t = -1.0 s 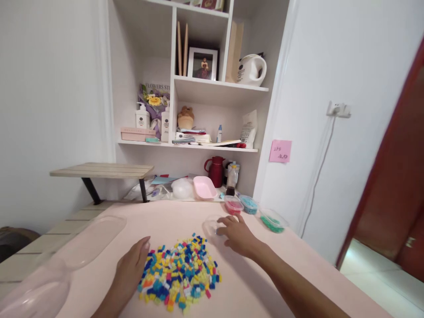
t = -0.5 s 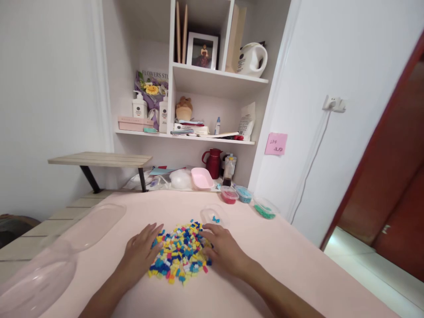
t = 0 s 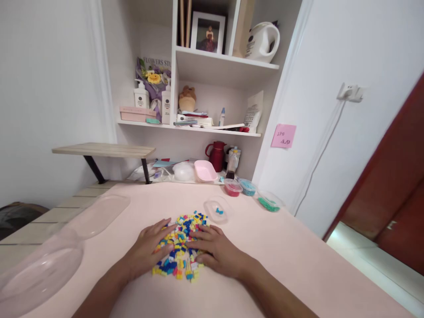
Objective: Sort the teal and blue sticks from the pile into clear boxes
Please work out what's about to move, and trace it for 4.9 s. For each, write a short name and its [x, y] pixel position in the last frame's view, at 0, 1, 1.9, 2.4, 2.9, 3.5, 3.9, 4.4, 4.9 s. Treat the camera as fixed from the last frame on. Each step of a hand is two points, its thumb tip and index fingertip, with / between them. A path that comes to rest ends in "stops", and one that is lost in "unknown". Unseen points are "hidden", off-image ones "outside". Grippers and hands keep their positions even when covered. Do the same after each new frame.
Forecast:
small teal stick: hidden hidden hidden hidden hidden [219, 250] [218, 248] [229, 203] hidden
left hand: [171, 245]/[176, 228] [156, 218]/[159, 224] [156, 221]/[158, 225] stops
right hand: [195, 263]/[185, 246] [221, 240]/[214, 239] [224, 247]/[215, 245] [220, 223]/[218, 224] [236, 203]/[232, 198] [223, 256]/[218, 247] [223, 253]/[219, 248] [232, 204]/[230, 203] [220, 224]/[217, 224]

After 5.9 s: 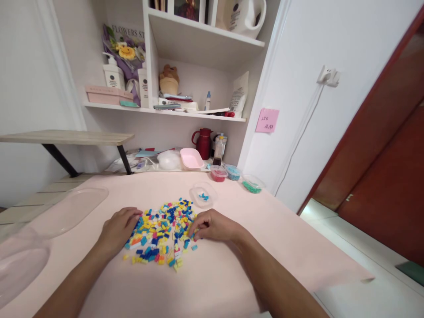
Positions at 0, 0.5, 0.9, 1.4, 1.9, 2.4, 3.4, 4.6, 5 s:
small teal stick: hidden hidden hidden hidden [198, 222] [211, 190] hidden hidden hidden
small teal stick: [194, 247] [194, 247] [194, 247] [194, 247] [194, 247] [194, 247] [194, 247] [197, 231] [197, 224]
right hand: [192, 241]/[189, 237] [195, 230]/[195, 230] [196, 237]/[190, 231] [197, 240]/[192, 236] [196, 228]/[195, 225] [212, 192]/[210, 188] [193, 256]/[185, 245] [199, 238]/[194, 232] [198, 224]/[195, 225]

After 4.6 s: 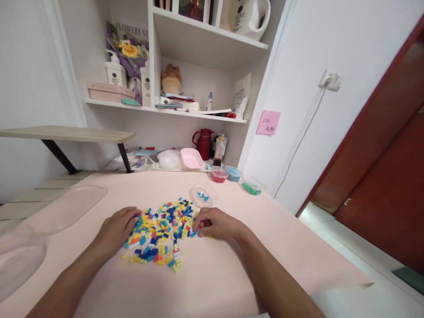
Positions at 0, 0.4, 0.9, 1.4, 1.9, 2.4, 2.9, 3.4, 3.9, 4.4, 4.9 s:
small teal stick: [191, 235] [191, 235] [191, 235] [191, 235] [192, 235] [194, 215] hidden hidden hidden hidden hidden
right hand: [199, 239]/[194, 233] [197, 224]/[195, 225] [218, 190]/[215, 183] [197, 232]/[197, 229] [193, 244]/[190, 234] [197, 218]/[197, 219] [216, 188]/[215, 189] [220, 185]/[219, 179] [188, 222]/[183, 226] [182, 247]/[179, 248] [202, 223]/[206, 229]

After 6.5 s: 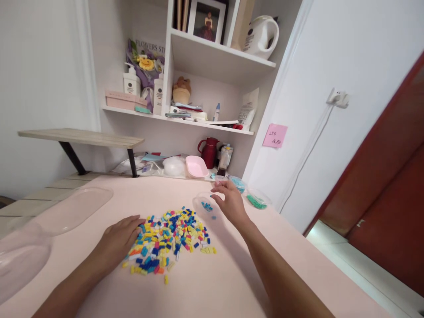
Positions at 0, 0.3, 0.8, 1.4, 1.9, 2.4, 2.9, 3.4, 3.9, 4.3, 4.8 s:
right hand: [214, 195]/[212, 193] [195, 215]/[190, 217] [185, 247]/[182, 251] [200, 242]/[185, 253] [197, 240]/[180, 247] [182, 251]/[180, 243] [183, 244]/[179, 246] [216, 204]/[215, 205] [217, 201]/[214, 202] [180, 248]/[178, 248] [188, 249]/[182, 254]

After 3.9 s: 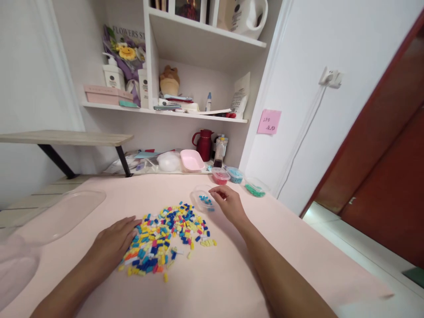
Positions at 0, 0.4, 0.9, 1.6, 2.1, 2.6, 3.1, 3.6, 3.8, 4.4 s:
right hand: [212, 193]/[209, 194] [176, 244]/[175, 244] [186, 244]/[179, 250] [200, 207]/[199, 217] [200, 208]/[199, 218] [199, 208]/[198, 217] [200, 208]/[199, 217] [198, 211]/[197, 218] [197, 211]/[197, 219] [195, 218]/[194, 223]

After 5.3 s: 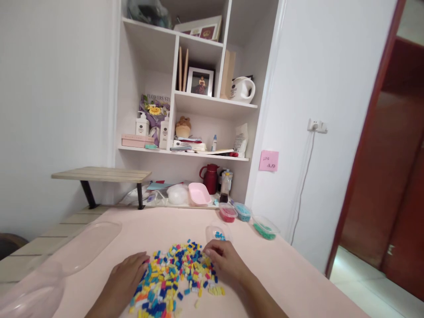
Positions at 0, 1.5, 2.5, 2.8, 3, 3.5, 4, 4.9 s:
small clear plastic box: [217, 234] [206, 242] [213, 246] stops
left hand: [144, 264]/[150, 259] outside/[122, 295] outside/[128, 297] stops
right hand: [207, 253]/[206, 259] [221, 248]/[221, 250] [203, 274]/[195, 276] [192, 297]/[183, 290] [193, 294]/[186, 298] [226, 227]/[223, 224] [176, 311]/[174, 293] [186, 317]/[178, 315]

